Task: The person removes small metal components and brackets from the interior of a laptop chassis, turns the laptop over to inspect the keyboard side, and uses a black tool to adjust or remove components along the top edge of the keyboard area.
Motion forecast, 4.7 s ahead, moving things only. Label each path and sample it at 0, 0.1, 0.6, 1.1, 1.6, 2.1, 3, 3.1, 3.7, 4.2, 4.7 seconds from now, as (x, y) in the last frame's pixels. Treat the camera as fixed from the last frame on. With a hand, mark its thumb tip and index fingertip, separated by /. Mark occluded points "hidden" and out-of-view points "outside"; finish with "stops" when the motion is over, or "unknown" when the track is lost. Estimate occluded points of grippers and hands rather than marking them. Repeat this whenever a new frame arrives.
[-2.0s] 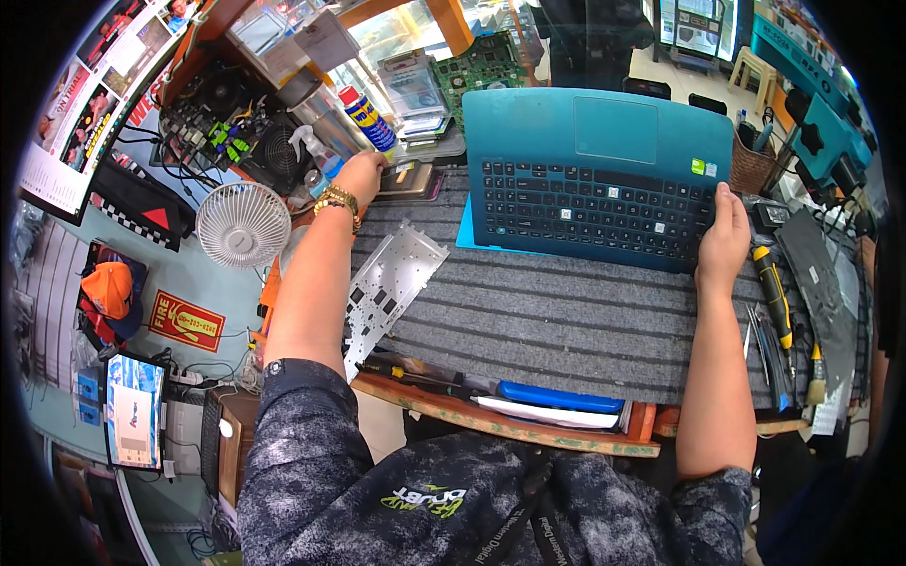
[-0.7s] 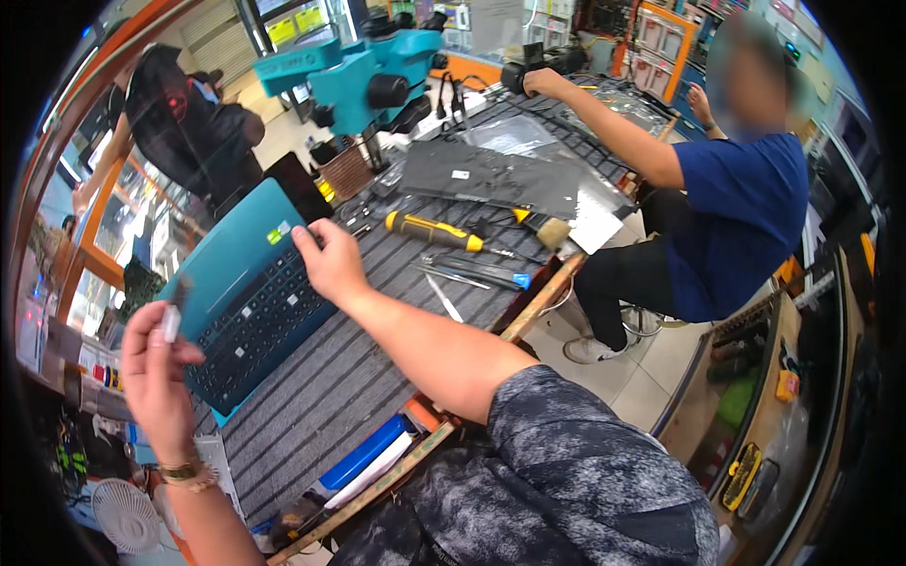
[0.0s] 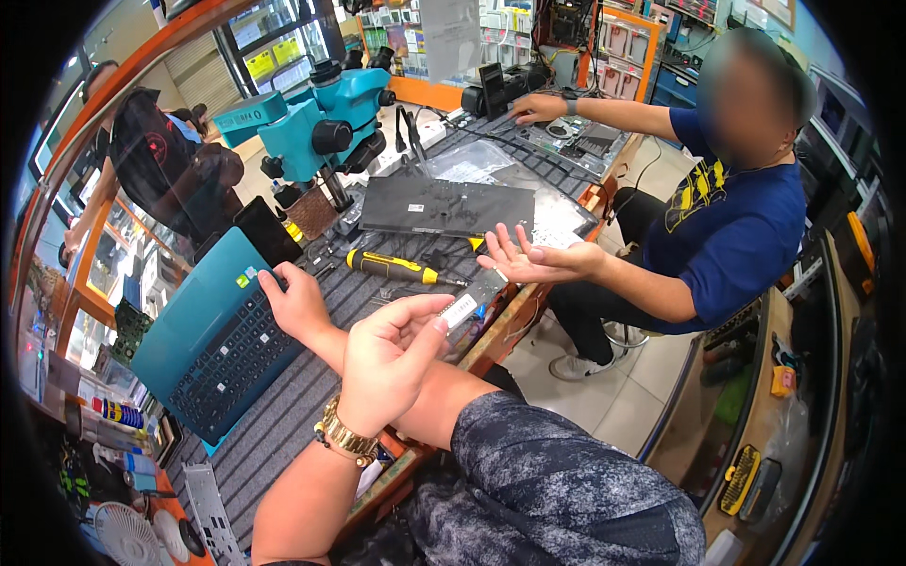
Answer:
M.2 SSD stick with white label: (471, 300) (474, 303) (488, 317) (516, 301) hidden hidden hidden hidden hidden hidden hidden
left hand: (441, 325)/(448, 301) (445, 325)/(452, 301) (458, 335)/(466, 314) (437, 364)/(444, 335) (169, 411)/(163, 391) (177, 418)/(167, 410) (187, 411)/(184, 402) (190, 406)/(184, 396) (196, 402)/(188, 385) (184, 400)/(187, 388) (189, 395)/(191, 383)
right hand: (260, 271)/(272, 280) (260, 272)/(271, 280) (260, 271)/(271, 279) (262, 271)/(273, 280) (264, 269)/(274, 278) (270, 268)/(280, 280) (246, 362)/(233, 375) (242, 374)/(234, 384) (229, 379)/(226, 377) (203, 409)/(206, 406) (243, 326)/(251, 328)

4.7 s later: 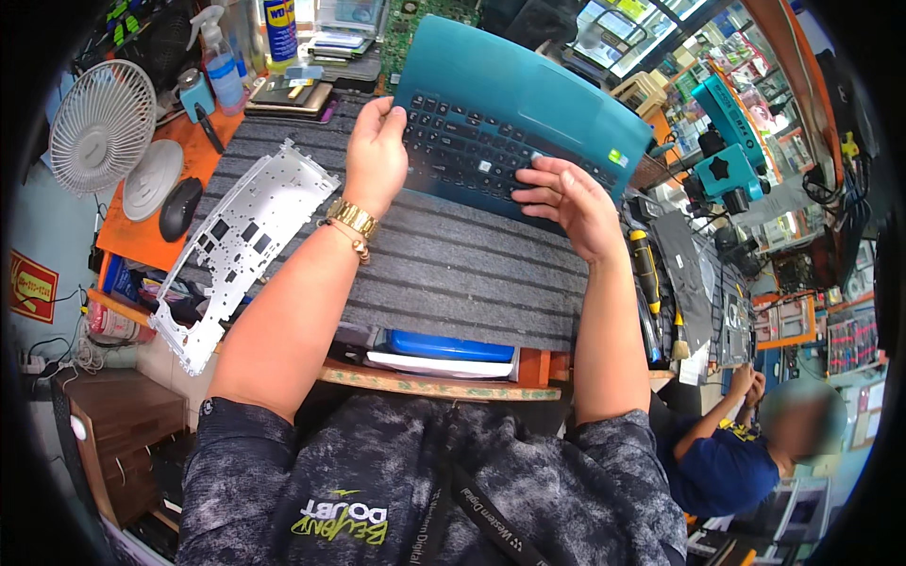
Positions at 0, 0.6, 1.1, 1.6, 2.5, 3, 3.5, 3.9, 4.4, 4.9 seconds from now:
teal laptop top case with keyboard: (512, 127) (514, 128) (515, 133) (519, 158) (463, 318) (455, 329) stops
left hand: (397, 109)/(403, 102) (390, 106)/(395, 102) (390, 104)/(397, 102) (343, 80)/(382, 79) (421, 199)/(411, 194) (405, 210)/(395, 207) (420, 220)/(403, 218) stops
right hand: (565, 166)/(532, 160) (632, 197)/(580, 179) (639, 206)/(601, 183) (628, 216)/(621, 212) (564, 372)/(578, 338) (582, 384)/(573, 347) (573, 277)/(574, 262) (550, 256)/(551, 252) (550, 252)/(549, 247) (563, 234)/(567, 233)

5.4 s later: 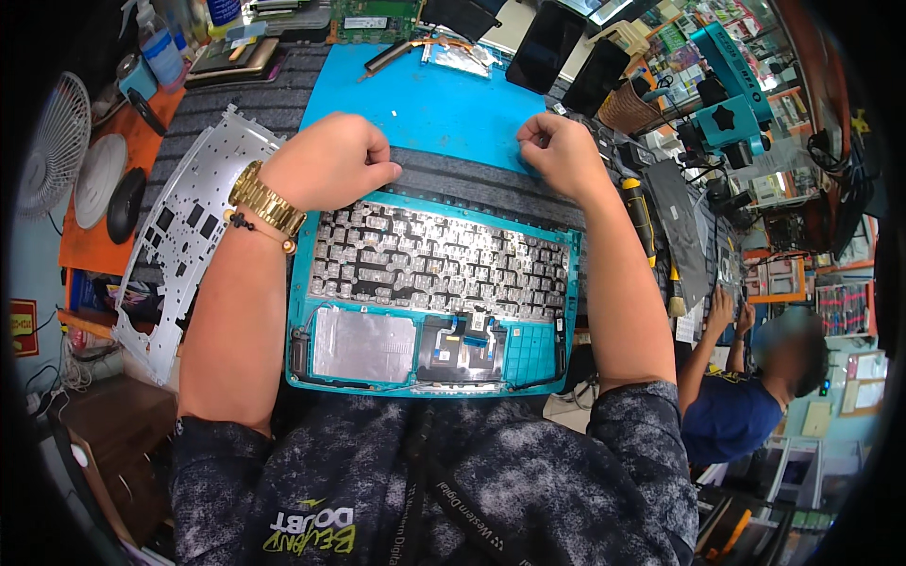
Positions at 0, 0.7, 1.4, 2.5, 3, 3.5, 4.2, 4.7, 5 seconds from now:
right hand: (522, 146)/(525, 140) (527, 187)/(524, 176) (523, 195)/(521, 192) (527, 152)/(529, 146) (525, 144)/(529, 140) (527, 189)/(509, 174) (497, 247)/(463, 224) (494, 237)/(454, 214) (504, 205)/(484, 184)

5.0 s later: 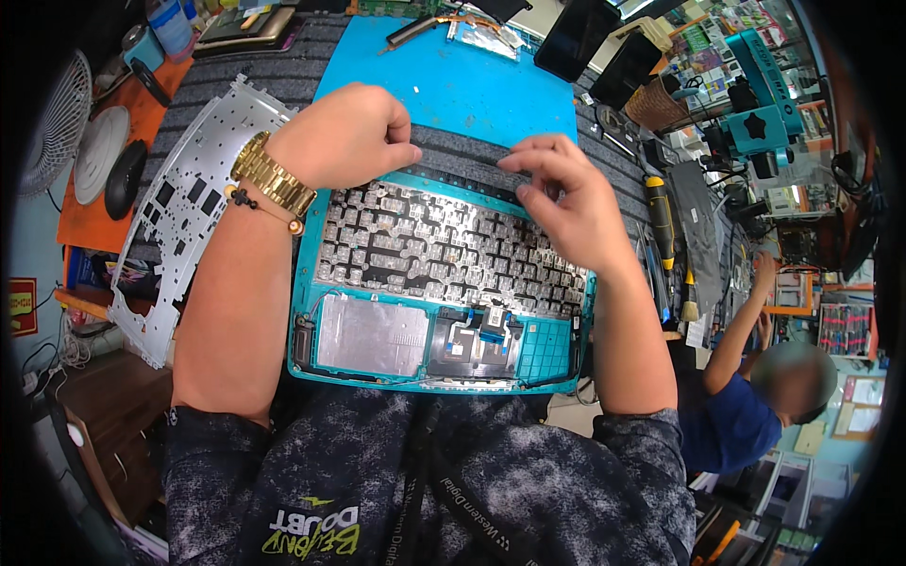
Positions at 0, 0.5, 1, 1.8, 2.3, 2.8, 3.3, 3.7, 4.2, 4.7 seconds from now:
left hand: (410, 159)/(390, 154) (411, 158)/(391, 156) (411, 156)/(386, 152) (394, 160)/(379, 155) (389, 160)/(376, 153) (395, 159)/(377, 152) stops
right hand: (527, 194)/(507, 170) (547, 133)/(549, 126) (581, 131)/(581, 122) (588, 295)/(591, 269) (576, 327)/(579, 312) (556, 326)/(554, 294) (551, 331)/(543, 296) (555, 329)/(538, 298) (557, 322)/(549, 296) (544, 304)/(548, 298)

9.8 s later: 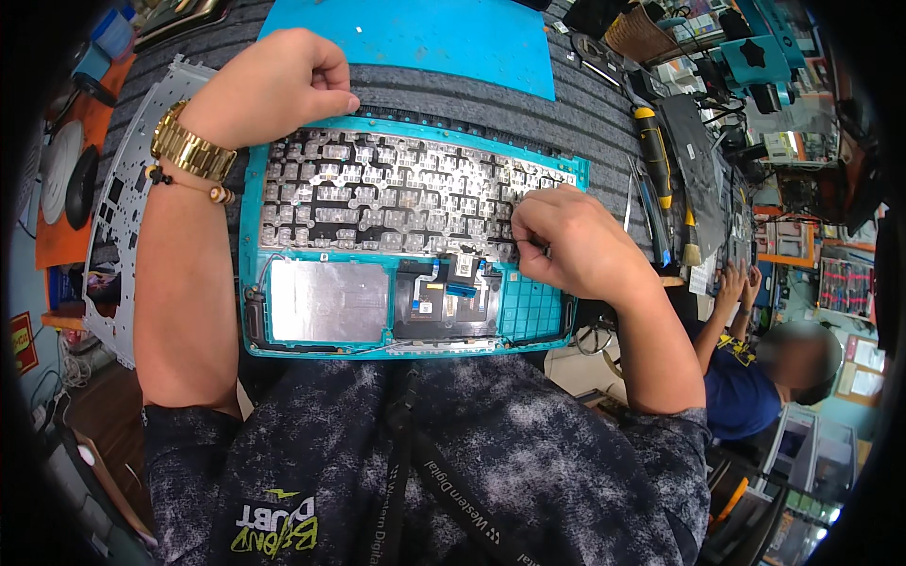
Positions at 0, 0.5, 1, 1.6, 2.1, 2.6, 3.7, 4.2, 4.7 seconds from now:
metal tweezers: (643, 198) (643, 198) (643, 198) (660, 177) (571, 237) (559, 231) stops
left hand: (350, 103)/(328, 96) (348, 104)/(325, 99) (339, 108)/(325, 105) (340, 98)/(330, 92) (368, 116)/(362, 98) stops
right hand: (529, 250)/(534, 236) (600, 195)/(604, 195) (627, 195)/(633, 196) (633, 174)/(638, 177) (545, 252)/(546, 238) (541, 245)/(537, 231) (542, 248)/(539, 234) stops

